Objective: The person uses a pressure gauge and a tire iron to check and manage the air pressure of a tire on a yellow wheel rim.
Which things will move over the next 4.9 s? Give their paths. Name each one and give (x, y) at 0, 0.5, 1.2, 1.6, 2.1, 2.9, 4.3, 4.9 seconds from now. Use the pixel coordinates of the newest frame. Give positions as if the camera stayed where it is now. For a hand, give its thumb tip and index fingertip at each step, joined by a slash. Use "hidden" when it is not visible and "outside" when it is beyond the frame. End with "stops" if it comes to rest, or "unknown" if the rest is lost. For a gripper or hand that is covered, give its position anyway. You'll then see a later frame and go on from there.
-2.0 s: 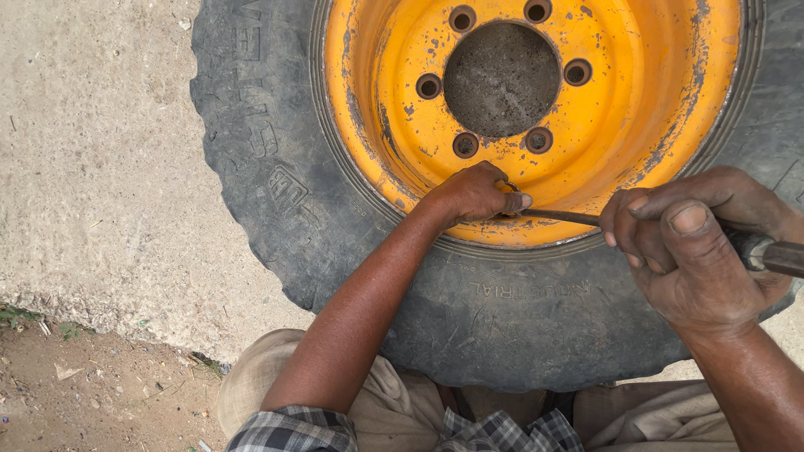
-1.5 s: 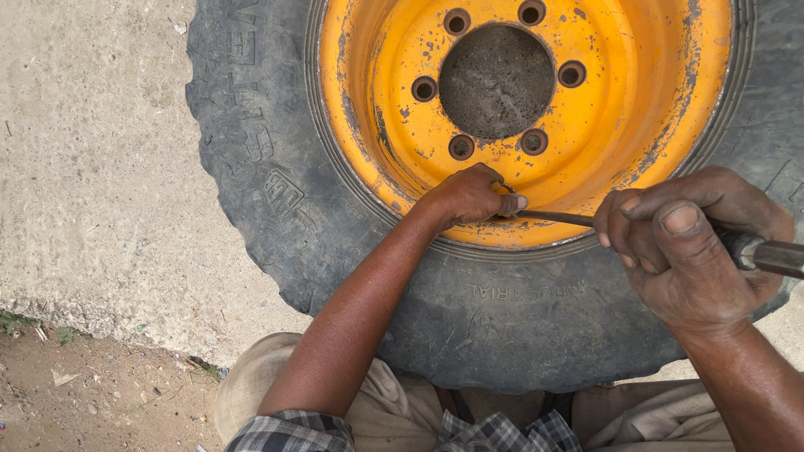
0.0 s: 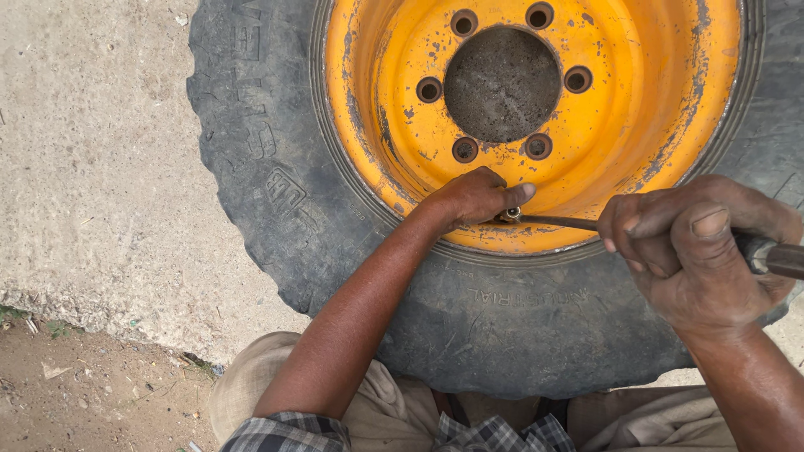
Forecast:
metal tire inflator with long stem and yellow hose: (588, 225) (605, 225) stops
left hand: (534, 192)/(502, 205) (533, 204)/(509, 203) stops
right hand: (710, 224)/(640, 234) (751, 213)/(674, 222) (742, 216)/(671, 227) (733, 223)/(667, 234) (737, 226)/(667, 233) (721, 219)/(672, 230) (722, 224)/(671, 228) (732, 227)/(668, 227)

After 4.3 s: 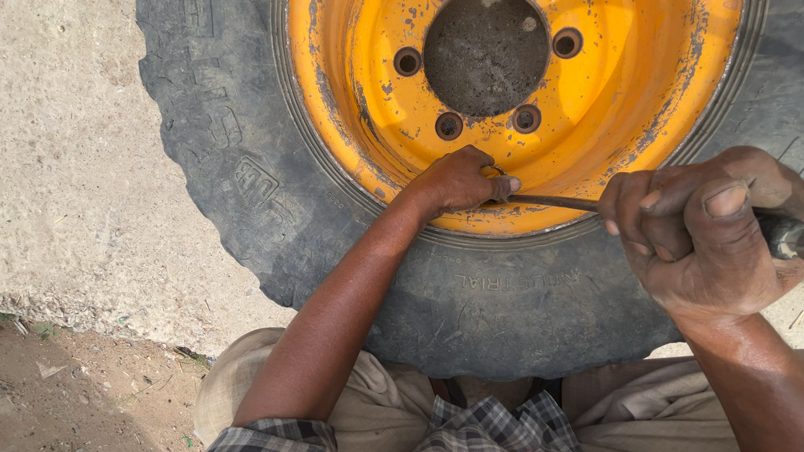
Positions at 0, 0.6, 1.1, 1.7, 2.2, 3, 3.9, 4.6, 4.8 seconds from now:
right hand: (720, 203)/(663, 209) (731, 205)/(660, 206) (730, 199)/(658, 206) (727, 199)/(653, 207) (730, 207)/(651, 209) (669, 251)/(658, 221) (687, 238)/(660, 204) (684, 219)/(653, 205) (693, 222)/(651, 210)

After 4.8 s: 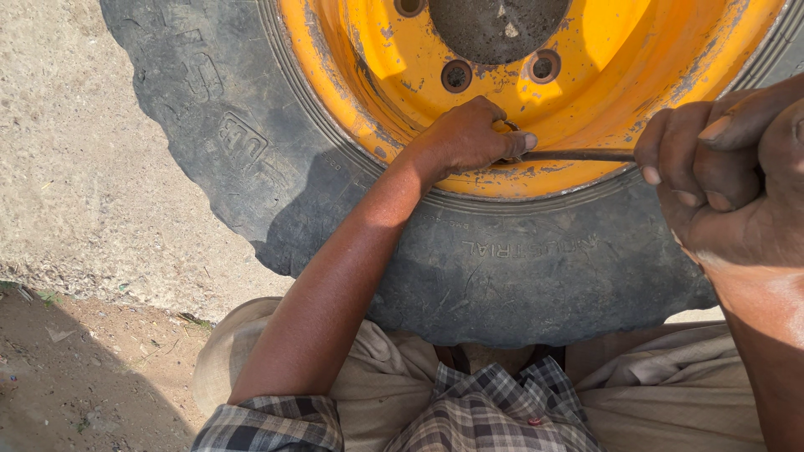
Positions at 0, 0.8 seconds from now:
right hand: (750, 164)/(697, 153) (773, 184)/(695, 168)

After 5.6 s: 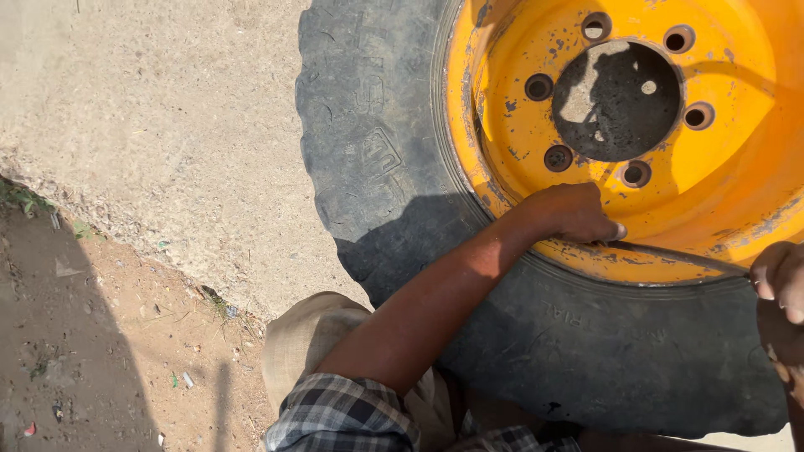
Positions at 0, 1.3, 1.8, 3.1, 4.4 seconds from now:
metal tire inflator with long stem and yellow hose: (726, 266) (718, 276) (712, 283) (686, 268) (696, 276)
left hand: (620, 235)/(590, 234) (615, 242)/(583, 228) (597, 233)/(587, 228) (590, 240)/(566, 228) (586, 245)/(563, 231)

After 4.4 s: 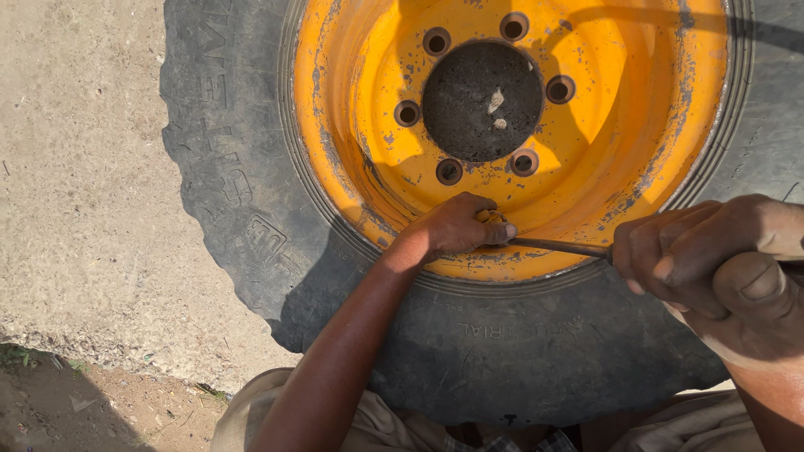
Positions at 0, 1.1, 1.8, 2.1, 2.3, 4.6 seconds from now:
metal tire inflator with long stem and yellow hose: (601, 251) (602, 243) (597, 248) (610, 241) (612, 235) (655, 206)
left hand: (515, 232)/(501, 218) (517, 229)/(504, 211) (518, 227)/(506, 210) (516, 224)/(508, 213) (516, 228)/(510, 213) (557, 218)/(533, 217)
right hand: (741, 275)/(661, 276) (729, 274)/(667, 263) (727, 273)/(663, 278) (759, 259)/(688, 263) (750, 242)/(696, 270) unknown

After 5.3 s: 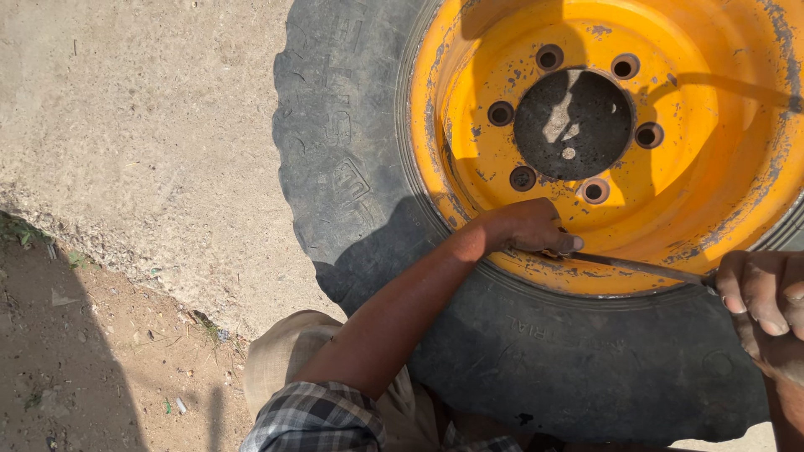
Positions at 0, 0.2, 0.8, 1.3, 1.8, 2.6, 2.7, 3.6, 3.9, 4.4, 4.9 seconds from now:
metal tire inflator with long stem and yellow hose: (691, 277) (679, 282) (678, 278) (675, 273) (675, 271) (664, 270) (667, 271) (665, 281) stops
right hand: (791, 294)/(789, 326) outside/(776, 320) outside/(787, 328) (762, 303)/(762, 298) (778, 297)/(766, 290) outside/(741, 289) outside/(735, 282) outside/(754, 323) outside/(756, 316) outside/(763, 331) outside/(763, 321)

